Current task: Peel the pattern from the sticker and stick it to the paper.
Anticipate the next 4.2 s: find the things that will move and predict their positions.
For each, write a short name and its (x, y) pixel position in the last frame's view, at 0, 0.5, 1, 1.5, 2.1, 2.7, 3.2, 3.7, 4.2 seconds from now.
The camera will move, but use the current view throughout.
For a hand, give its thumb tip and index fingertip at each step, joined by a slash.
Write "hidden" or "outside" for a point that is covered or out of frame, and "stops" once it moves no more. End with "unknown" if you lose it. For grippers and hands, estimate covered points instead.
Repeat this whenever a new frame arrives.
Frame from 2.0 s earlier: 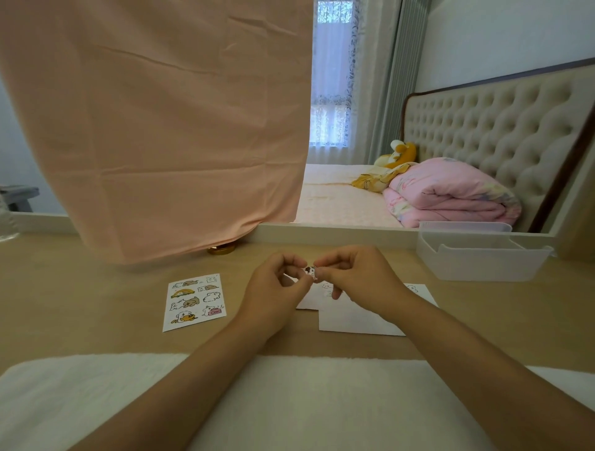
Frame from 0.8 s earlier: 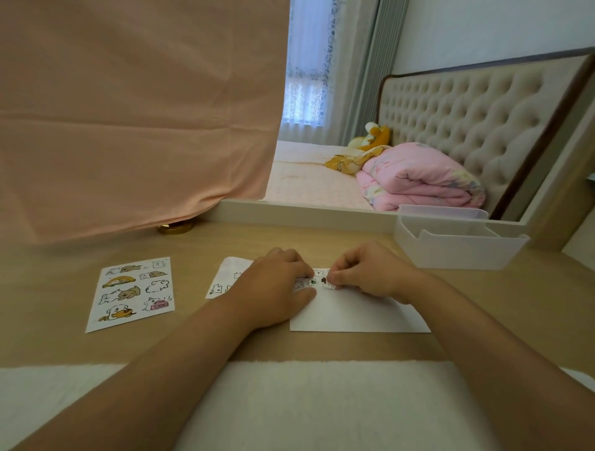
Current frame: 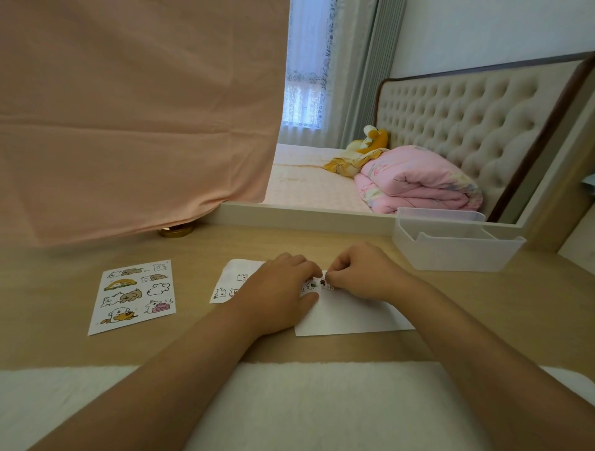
left hand: (318, 288)/(323, 269) (316, 289)/(319, 269) (316, 291)/(320, 275) (316, 290)/(329, 277) (319, 290)/(325, 287) (323, 295)/(321, 287) (321, 299)/(331, 293) (330, 307)/(329, 294) (327, 302)/(323, 275)
right hand: (329, 276)/(329, 284) (324, 279)/(330, 286) (323, 280)/(326, 285) (342, 273)/(325, 271) (339, 290)/(321, 287) (340, 292)/(317, 278) (344, 291)/(327, 283) (346, 294)/(331, 279) (336, 302)/(325, 280)

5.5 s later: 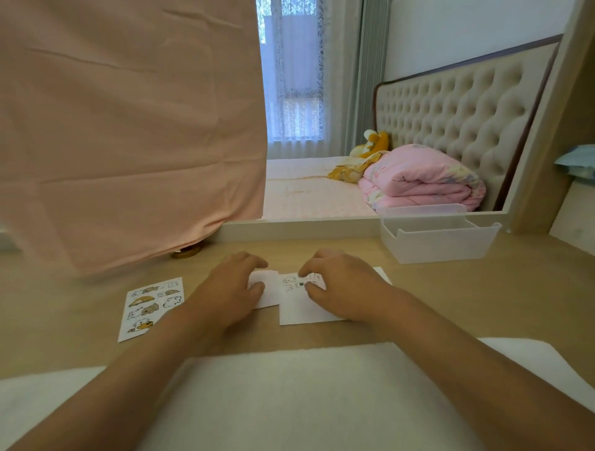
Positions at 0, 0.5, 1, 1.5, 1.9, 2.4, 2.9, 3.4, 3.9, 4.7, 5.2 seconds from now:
white sticker backing sheet: (264, 288) (247, 301) (247, 299) (237, 284) (242, 271) (232, 272) (238, 282) (235, 274) (236, 280) (241, 266) (233, 287)
small white cat sticker: hidden (233, 300) (234, 301) (226, 281) (229, 271) hidden hidden hidden hidden (241, 268) (248, 271)
left hand: (263, 279)/(269, 259) (240, 307)/(239, 280) (241, 315)/(234, 277) (226, 297)/(215, 261) (225, 288)/(226, 270) (226, 277)/(230, 268) (233, 284)/(238, 277) (235, 284)/(227, 259) (224, 273)/(224, 266) (225, 280)/(224, 266) (211, 283)/(192, 269)
right hand: (305, 280)/(298, 272) (247, 315)/(245, 284) (240, 318)/(239, 286) (243, 302)/(239, 263) (259, 265)/(268, 247) (233, 274)/(229, 267) (235, 274)/(233, 275) (235, 270)/(233, 272) (237, 268)/(233, 272) (241, 262)/(239, 270) (245, 260)/(241, 260)

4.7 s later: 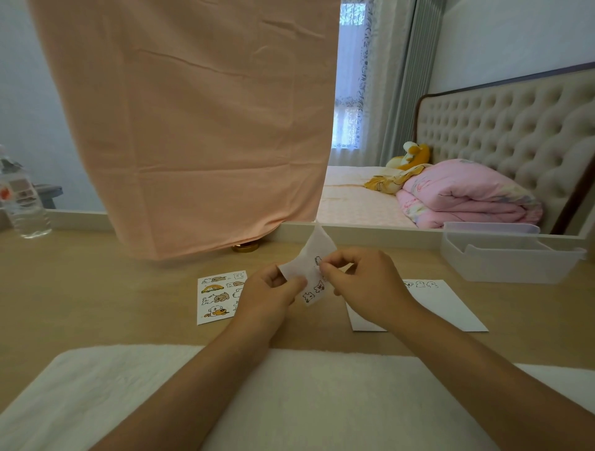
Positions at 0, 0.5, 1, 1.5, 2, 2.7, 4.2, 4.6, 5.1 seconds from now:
white sticker backing sheet: (311, 266) (297, 286) (270, 297) stops
small white cat sticker: (321, 268) (327, 271) (317, 275) (313, 282) (320, 284) (392, 287) hidden hidden hidden
left hand: (305, 278)/(306, 264) (287, 279)/(266, 264) (310, 270)/(321, 286) (305, 280)/(314, 291) (315, 278)/(323, 288) (382, 293)/(380, 281) (384, 296)/(390, 286) (383, 298)/(382, 293) (387, 301)/(388, 283)
right hand: (322, 262)/(320, 269) (326, 260)/(321, 260) (323, 268)/(339, 280) (319, 275)/(315, 263) (325, 280)/(325, 283) (397, 282)/(406, 288) (404, 293)/(391, 284) (406, 304)/(385, 291) (414, 303)/(388, 291)

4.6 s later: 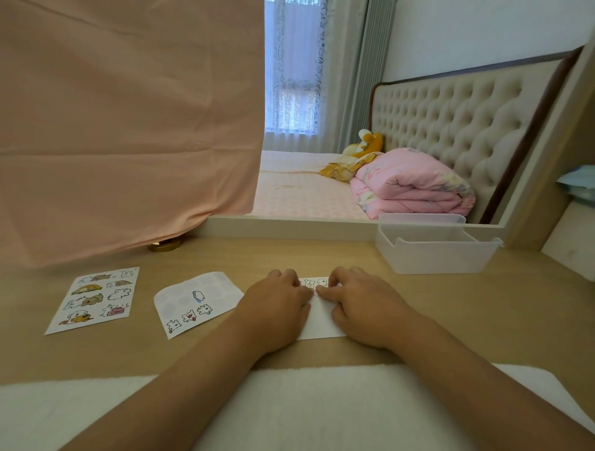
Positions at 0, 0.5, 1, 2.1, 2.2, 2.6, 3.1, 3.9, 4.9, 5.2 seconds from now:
white sticker backing sheet: (196, 302) (196, 302) (196, 302) (196, 302) (196, 302) (196, 302) (196, 302) (210, 298) (224, 278) (223, 272)
left hand: (309, 299)/(311, 292) (311, 303)/(316, 281) (312, 304)/(323, 297) (305, 302)/(302, 272) (306, 303)/(301, 271) (306, 302)/(303, 271) (306, 301)/(291, 267) (175, 323)/(191, 275) (191, 292)/(177, 281) (192, 288)/(200, 294)
right hand: (333, 304)/(314, 290) (337, 303)/(316, 290) (327, 308)/(316, 294) (307, 302)/(311, 273) (325, 296)/(336, 268) (308, 299)/(308, 270) (343, 292)/(352, 265) (212, 318)/(211, 281) (224, 283)/(222, 280) (229, 275)/(223, 272)

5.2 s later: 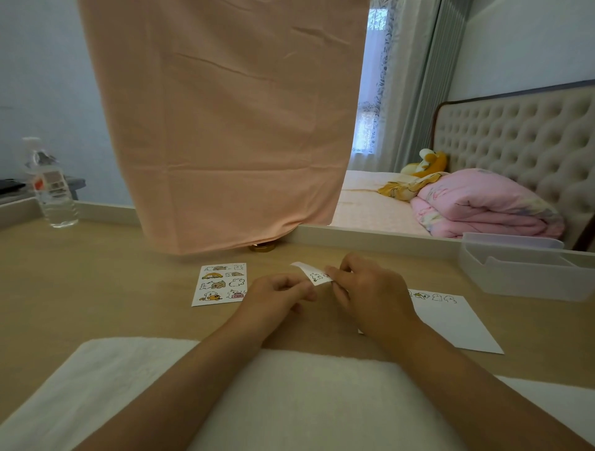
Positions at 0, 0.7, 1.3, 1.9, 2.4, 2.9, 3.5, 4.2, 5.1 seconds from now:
white sticker backing sheet: (314, 274) (304, 272) (304, 267) (314, 261) (318, 271) (318, 273) (319, 266) (312, 253) (319, 293)
left hand: (310, 282)/(315, 287) (306, 280)/(313, 283) (308, 278)/(313, 281) (307, 276)/(306, 264) (299, 276)/(305, 268) (302, 278)/(313, 268) (297, 272)/(303, 262) (314, 272)/(313, 267) (299, 273)/(306, 283)
right hand: (338, 274)/(330, 271) (311, 281)/(306, 270) (313, 274)/(307, 274) (315, 273)/(310, 280) (319, 274)/(314, 287) (320, 271)/(315, 277) (320, 268)/(312, 277) (315, 272)/(311, 265) (322, 272)/(320, 268)

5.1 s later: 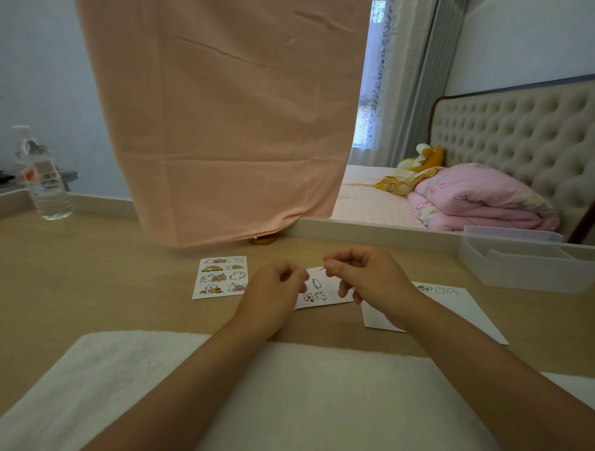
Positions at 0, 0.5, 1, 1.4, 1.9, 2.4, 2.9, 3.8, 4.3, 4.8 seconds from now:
white animal sticker with dark marks: (322, 269) (319, 276) (331, 275) (397, 261) (419, 290) (417, 292) (417, 294) (421, 294) hidden hidden
left hand: (303, 265)/(310, 275) (311, 273)/(317, 280) (322, 272)/(328, 278) (363, 262)/(367, 254) (415, 301)/(409, 285) (415, 302)/(410, 284) (416, 301)/(418, 290) (416, 301)/(413, 294) (416, 301)/(414, 292) (423, 305)/(408, 291)
right hand: (326, 265)/(324, 260) (326, 279)/(322, 260) (336, 271)/(336, 276) (401, 255)/(402, 263) (420, 285)/(428, 295) (418, 289)/(432, 300) (414, 291)/(419, 282) (439, 311)/(420, 296) (436, 302)/(424, 299) (430, 306)/(421, 301)

